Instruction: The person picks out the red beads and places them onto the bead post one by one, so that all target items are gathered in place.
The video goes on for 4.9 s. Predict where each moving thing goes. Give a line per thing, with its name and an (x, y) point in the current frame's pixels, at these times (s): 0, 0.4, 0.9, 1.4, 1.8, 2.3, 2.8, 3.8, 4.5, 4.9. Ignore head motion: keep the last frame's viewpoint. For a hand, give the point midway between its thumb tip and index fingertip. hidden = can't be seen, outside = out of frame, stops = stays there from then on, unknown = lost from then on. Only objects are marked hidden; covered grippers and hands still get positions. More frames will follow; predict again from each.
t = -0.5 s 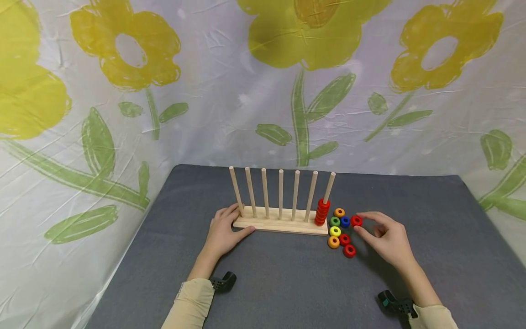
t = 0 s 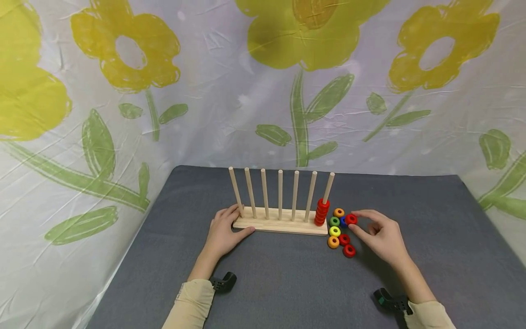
red ring bead: (352, 219) (349, 214) (349, 208) (348, 202) (347, 198) (346, 194) (344, 191) (344, 183) stops
right hand: (341, 219) (340, 215) (339, 208) (339, 203) (337, 200) (337, 196) (335, 192) (335, 184) stops

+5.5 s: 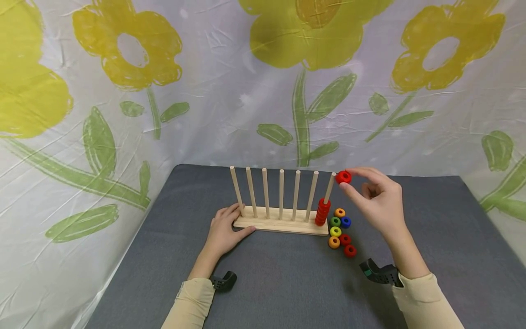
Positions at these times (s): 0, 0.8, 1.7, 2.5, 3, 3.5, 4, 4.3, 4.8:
red ring bead: (344, 177) (339, 172) (333, 177) (326, 199) stops
right hand: (335, 179) (331, 174) (324, 179) (323, 179) (324, 181) (331, 188) (338, 201) (342, 209) (344, 221)

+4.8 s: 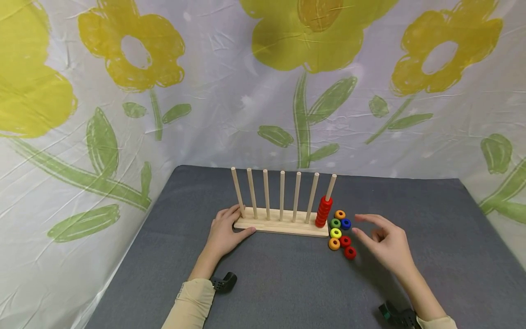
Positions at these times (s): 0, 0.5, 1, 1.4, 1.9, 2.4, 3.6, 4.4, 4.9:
right hand: (344, 223) (344, 235) (340, 243) (339, 246) (339, 251) (340, 252) (340, 252) stops

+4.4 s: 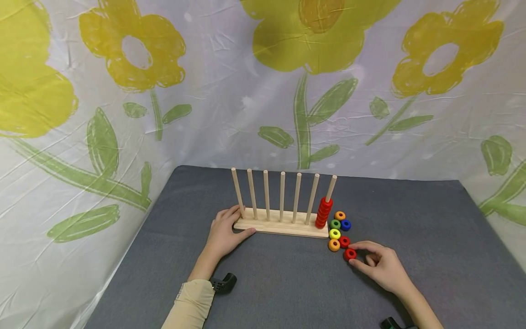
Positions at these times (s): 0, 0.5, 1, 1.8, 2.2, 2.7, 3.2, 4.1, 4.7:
red ring bead: (350, 254) (352, 250) (353, 249) (351, 242) (345, 234) (342, 226) (341, 221) (340, 212) (339, 205)
right hand: (340, 252) (342, 250) (342, 248) (340, 241) (336, 233) (332, 225) (332, 221) (331, 212) (331, 206)

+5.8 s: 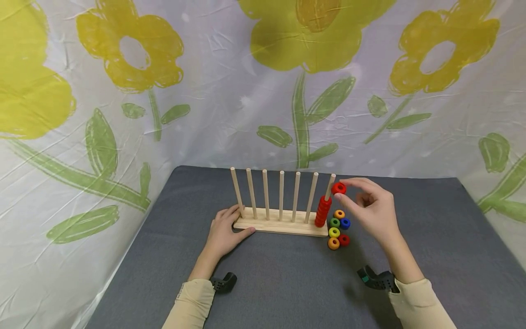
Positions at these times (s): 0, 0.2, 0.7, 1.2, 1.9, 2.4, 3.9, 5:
red ring bead: (339, 188) (339, 186) (340, 182) (342, 176) (334, 174) (333, 178) (327, 195) (327, 195)
right hand: (331, 190) (331, 187) (332, 183) (333, 177) (326, 175) (324, 177) (326, 178) (334, 203)

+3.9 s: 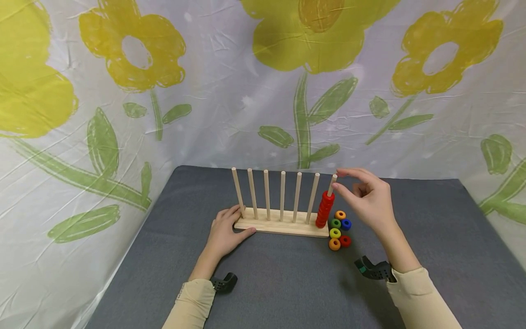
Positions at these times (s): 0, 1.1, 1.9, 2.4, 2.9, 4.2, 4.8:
right hand: (327, 179) (335, 204) (340, 221) (340, 227) (339, 233) (336, 241) (335, 241)

